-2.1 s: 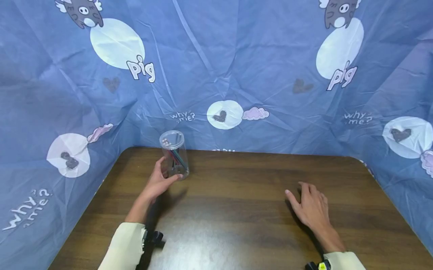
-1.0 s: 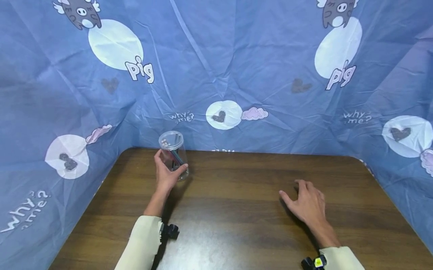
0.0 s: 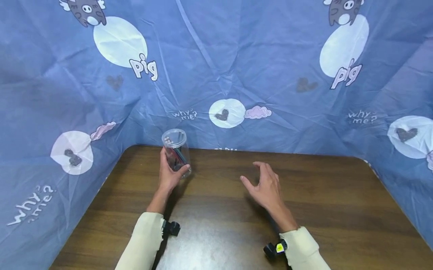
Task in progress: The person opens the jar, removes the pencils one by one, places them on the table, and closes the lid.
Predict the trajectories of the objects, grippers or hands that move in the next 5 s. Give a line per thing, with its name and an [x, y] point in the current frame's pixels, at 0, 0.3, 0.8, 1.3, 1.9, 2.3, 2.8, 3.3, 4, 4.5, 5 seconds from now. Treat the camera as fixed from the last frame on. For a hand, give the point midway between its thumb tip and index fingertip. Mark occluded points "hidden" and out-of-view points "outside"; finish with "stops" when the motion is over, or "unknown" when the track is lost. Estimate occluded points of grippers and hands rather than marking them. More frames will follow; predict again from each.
right hand: [245, 169] [232, 164] [207, 156] [189, 151] [178, 145] [176, 142] stops

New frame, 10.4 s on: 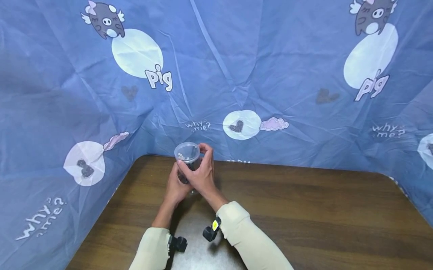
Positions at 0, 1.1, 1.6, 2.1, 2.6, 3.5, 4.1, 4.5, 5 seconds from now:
round translucent plastic lid: [187, 151] [187, 152] [187, 151] [188, 152] [187, 151] [186, 149] [189, 149] [195, 148] [209, 152]
right hand: [189, 152] [189, 153] [189, 153] [190, 153] [190, 153] [189, 151] [192, 151] [197, 150] [210, 155]

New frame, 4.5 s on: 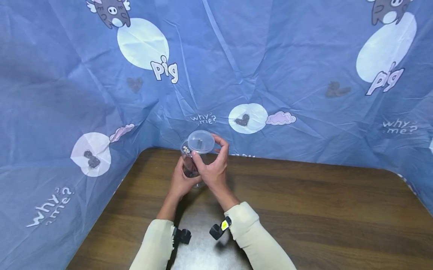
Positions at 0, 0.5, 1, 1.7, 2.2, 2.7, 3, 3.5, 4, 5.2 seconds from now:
round translucent plastic lid: [201, 142] [214, 146] [219, 150] [220, 163] [219, 176] [215, 188] [214, 190] [212, 192] stops
right hand: [203, 144] [216, 149] [219, 152] [219, 165] [218, 172] [212, 187] [211, 189] [209, 191] [208, 191] [210, 169]

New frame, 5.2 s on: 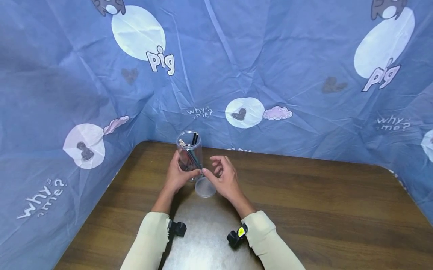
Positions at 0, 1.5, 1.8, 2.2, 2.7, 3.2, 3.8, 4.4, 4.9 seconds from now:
right hand: [206, 163] [187, 147] [185, 145] [187, 143] [184, 143] [184, 145] [184, 145] [185, 143] [185, 139]

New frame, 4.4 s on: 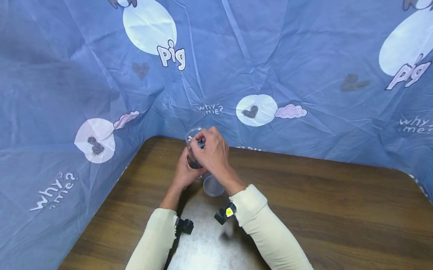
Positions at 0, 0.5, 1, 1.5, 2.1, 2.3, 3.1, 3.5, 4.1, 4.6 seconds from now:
dark blue pencil: hidden [200, 152] [199, 148] [200, 144] [201, 139] [201, 137] [215, 129] [227, 133] [242, 145] [238, 159]
right hand: [194, 140] [194, 136] [196, 130] [200, 125] [201, 123] [201, 123] [223, 127] [238, 132] [249, 134] [237, 137]

